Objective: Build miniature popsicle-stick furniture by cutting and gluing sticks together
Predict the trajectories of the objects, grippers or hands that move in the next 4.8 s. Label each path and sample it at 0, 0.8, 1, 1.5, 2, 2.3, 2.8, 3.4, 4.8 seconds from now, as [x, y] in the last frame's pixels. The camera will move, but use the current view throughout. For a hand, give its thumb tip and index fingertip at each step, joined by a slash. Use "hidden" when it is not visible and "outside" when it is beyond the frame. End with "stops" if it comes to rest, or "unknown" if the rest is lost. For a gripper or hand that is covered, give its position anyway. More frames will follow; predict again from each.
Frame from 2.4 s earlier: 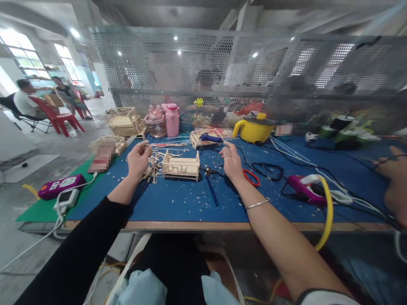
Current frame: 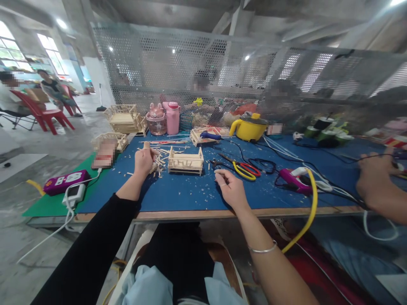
dark blue-handled scissors: [217, 167] [217, 167] [217, 167] [217, 167] [217, 167] [217, 167] [219, 166] [223, 164] [208, 185]
short wooden stick piece: [209, 167] [209, 167] [214, 170] [227, 177] [221, 180] [207, 184] [189, 176] [208, 182] [193, 178]
left hand: [149, 142]/[158, 154] [156, 146]/[159, 148] [157, 149]/[157, 145] [175, 166]/[169, 142] [175, 169]/[167, 144] [208, 187]/[209, 191] [193, 177]/[193, 181] [207, 182]/[211, 190] [197, 181]/[190, 180]
right hand: [217, 174]/[214, 173] [219, 169]/[216, 168] [207, 165]/[210, 167] [228, 177]/[225, 175] [224, 185]/[224, 176] [209, 193]/[210, 174] [222, 171]/[225, 175] [233, 180]/[229, 186] [226, 199]/[205, 178]

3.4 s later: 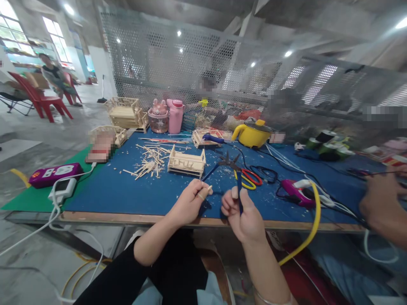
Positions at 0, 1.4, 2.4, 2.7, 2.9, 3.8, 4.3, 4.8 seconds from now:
dark blue-handled scissors: [228, 169] [209, 190] stops
short wooden stick piece: [210, 188] [193, 181] [195, 178] [195, 179] [195, 178] hidden hidden hidden
left hand: [209, 188]/[212, 196] [197, 185]/[190, 183] [198, 179]/[197, 191] [198, 180]/[196, 193] [198, 180]/[196, 192] [198, 175]/[194, 190] [201, 181]/[193, 197] [201, 178]/[198, 196]
right hand: [237, 189]/[232, 194] [226, 207]/[205, 182] [227, 202]/[207, 179] [228, 204]/[209, 178] [229, 204]/[209, 178] [217, 199]/[207, 179] [210, 199]/[205, 182] [215, 196]/[205, 186]

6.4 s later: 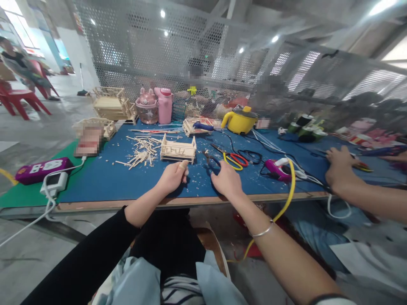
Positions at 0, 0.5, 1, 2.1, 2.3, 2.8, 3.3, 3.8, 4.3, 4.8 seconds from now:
miniature wooden stick bench: [178, 150] [178, 150] [178, 150] [181, 146] [181, 144] [179, 142] [180, 149] stops
left hand: [189, 160]/[186, 176] [170, 150]/[182, 171] [172, 140]/[174, 143] [185, 134]/[183, 139] [183, 132]/[182, 137] [177, 130]/[181, 135] [177, 143]/[186, 139] [181, 139]/[186, 143] [189, 136]/[184, 143] [191, 139]/[186, 144]
right hand: [212, 170]/[216, 164] [198, 160]/[194, 157] [207, 141]/[208, 141] [195, 138]/[194, 141] [196, 136]/[198, 136] [196, 138]/[196, 139] [192, 142]/[191, 143] [193, 143]/[192, 147] stops

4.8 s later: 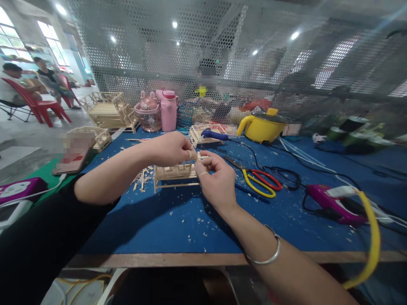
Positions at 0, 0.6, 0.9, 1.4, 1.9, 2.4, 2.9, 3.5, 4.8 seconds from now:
miniature wooden stick bench: [179, 172] [179, 171] [181, 164] [180, 167] [189, 159] [171, 164] [159, 174] [155, 171] [181, 174]
left hand: [195, 157]/[188, 163] [193, 154]/[190, 158] [190, 149]/[186, 154] [187, 156]/[186, 163] [186, 135]/[183, 143] [159, 146]/[157, 157] [143, 154]/[146, 161] [134, 165]/[137, 172] [167, 214]/[154, 225]
right hand: [199, 163]/[198, 169] [199, 158]/[198, 161] [210, 153]/[211, 151] [201, 164]/[201, 160] [235, 145]/[233, 142] [197, 150]/[193, 141] [146, 156]/[151, 159] [198, 158]/[198, 162] [192, 132]/[192, 135]

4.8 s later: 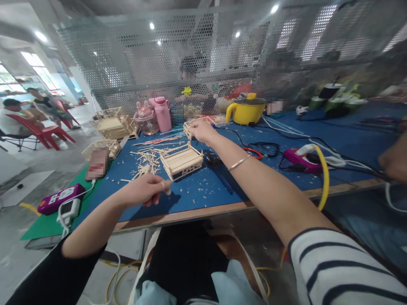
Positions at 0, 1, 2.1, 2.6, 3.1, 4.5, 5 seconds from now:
blue hot glue gun: hidden [201, 126] [204, 171] [198, 172] [199, 172] [201, 126] [201, 126]
short wooden stick piece: hidden hidden [164, 179] [165, 179] [165, 180] [168, 185] [177, 193]
left hand: [176, 183]/[169, 194] [172, 187]/[168, 181] [164, 180]/[166, 181] [164, 180]/[166, 181] [164, 181]/[166, 181] [164, 180]/[159, 173] [172, 189]/[168, 170]
right hand: [184, 127]/[185, 130] [199, 125]/[201, 121] [203, 178]/[202, 182] [197, 178]/[196, 177] [197, 178]/[195, 171] [183, 149]/[181, 152] [177, 191]/[174, 192]

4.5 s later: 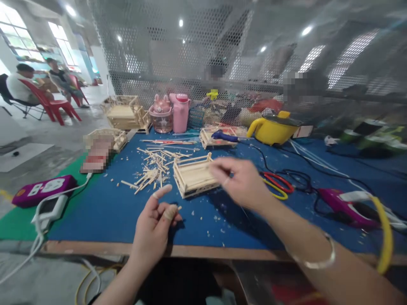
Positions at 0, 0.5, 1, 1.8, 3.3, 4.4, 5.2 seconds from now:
miniature wooden stick bench: [196, 175] [196, 175] [195, 176] [207, 163] stops
short wooden stick piece: [179, 208] [190, 226] hidden hidden hidden hidden hidden
left hand: [176, 203]/[169, 187] [186, 218]/[182, 188] [182, 198]/[181, 199] [195, 179]/[192, 168] [192, 173]/[188, 166] stops
right hand: [208, 167]/[203, 169] [192, 225]/[187, 223] [210, 193]/[206, 193] [217, 165]/[214, 166] [206, 176]/[204, 177] stops

